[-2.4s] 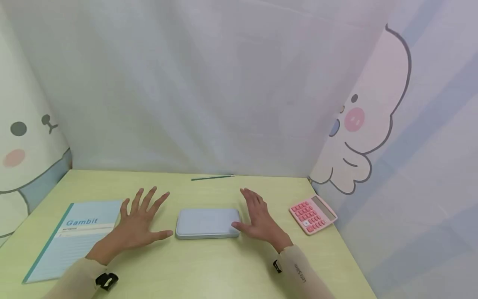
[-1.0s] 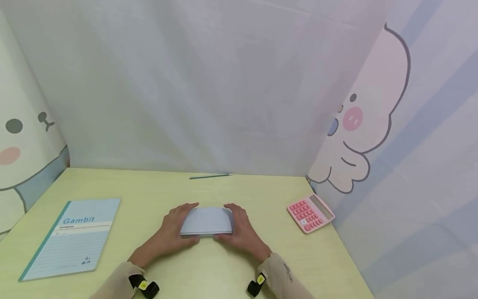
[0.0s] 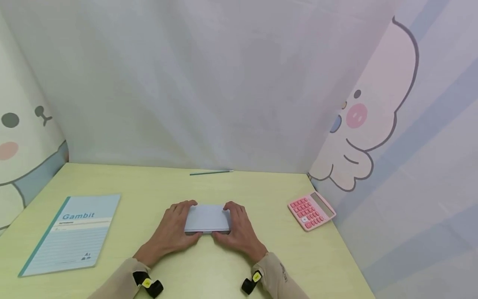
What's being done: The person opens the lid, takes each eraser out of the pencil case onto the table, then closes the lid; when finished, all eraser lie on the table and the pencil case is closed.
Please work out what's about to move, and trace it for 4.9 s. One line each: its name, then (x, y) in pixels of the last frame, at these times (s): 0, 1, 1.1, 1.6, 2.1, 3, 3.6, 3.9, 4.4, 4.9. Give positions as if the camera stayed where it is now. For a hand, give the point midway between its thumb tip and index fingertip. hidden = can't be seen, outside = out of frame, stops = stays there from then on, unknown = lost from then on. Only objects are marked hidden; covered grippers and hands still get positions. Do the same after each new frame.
light blue pencil case: (207, 219) (210, 218) (210, 218) (210, 213) (210, 210) (210, 210) (209, 210) (209, 210) (209, 211) (202, 208)
pale pink eraser: hidden hidden hidden (216, 212) (216, 212) (216, 212) (215, 209) (215, 209) (218, 205) (234, 196)
left hand: (196, 220) (189, 213) (188, 213) (190, 213) (188, 212) (189, 214) (191, 215) (190, 214) (190, 214) (182, 212)
right hand: (217, 223) (230, 205) (232, 202) (235, 187) (235, 189) (234, 196) (215, 214) (213, 214) (215, 208) (231, 197)

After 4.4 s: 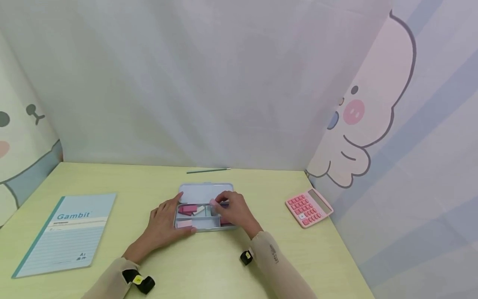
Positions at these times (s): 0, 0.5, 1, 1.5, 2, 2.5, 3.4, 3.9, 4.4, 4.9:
pale pink eraser: (214, 203) (231, 195) (237, 195) stops
right hand: (212, 206) (228, 195) (237, 198) (237, 200) (236, 199) (237, 197) (216, 216) (217, 223) stops

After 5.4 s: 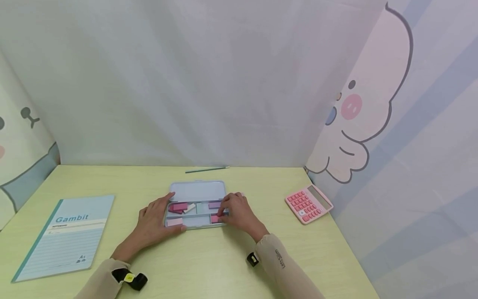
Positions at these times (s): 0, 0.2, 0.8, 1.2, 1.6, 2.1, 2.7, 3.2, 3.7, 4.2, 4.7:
pink eraser: (215, 218) (215, 219) (216, 218) (232, 201) (248, 194) (252, 195) stops
right hand: (218, 222) (218, 223) (217, 220) (232, 203) (249, 196) (254, 196) (250, 194) (227, 204) (217, 207) stops

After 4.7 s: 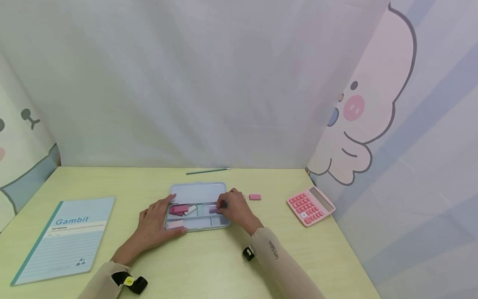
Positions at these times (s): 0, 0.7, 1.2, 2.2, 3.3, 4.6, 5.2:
purple eraser: (214, 209) (226, 202) (243, 207) stops
dark pink eraser: (181, 208) (181, 208) (181, 208) (181, 208) (181, 208) (181, 209) (190, 205)
right hand: (217, 213) (228, 205) (244, 208) (241, 205) (196, 200) (179, 213) (189, 209)

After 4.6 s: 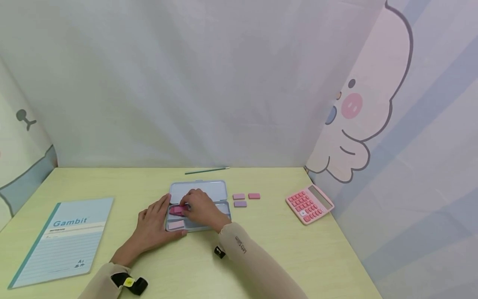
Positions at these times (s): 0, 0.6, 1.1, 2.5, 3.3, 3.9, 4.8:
dark pink eraser: (180, 208) (190, 205) (207, 202) (256, 203) stops
right hand: (178, 213) (188, 209) (206, 206) (258, 205) (256, 207) (246, 200) (211, 205)

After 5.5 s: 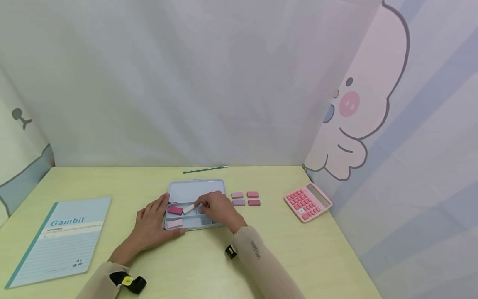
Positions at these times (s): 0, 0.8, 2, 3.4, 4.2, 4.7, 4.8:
pale blue-green eraser: (199, 208) (199, 207) (213, 201) (240, 210) stops
right hand: (196, 210) (193, 213) (208, 204) (239, 213) stops

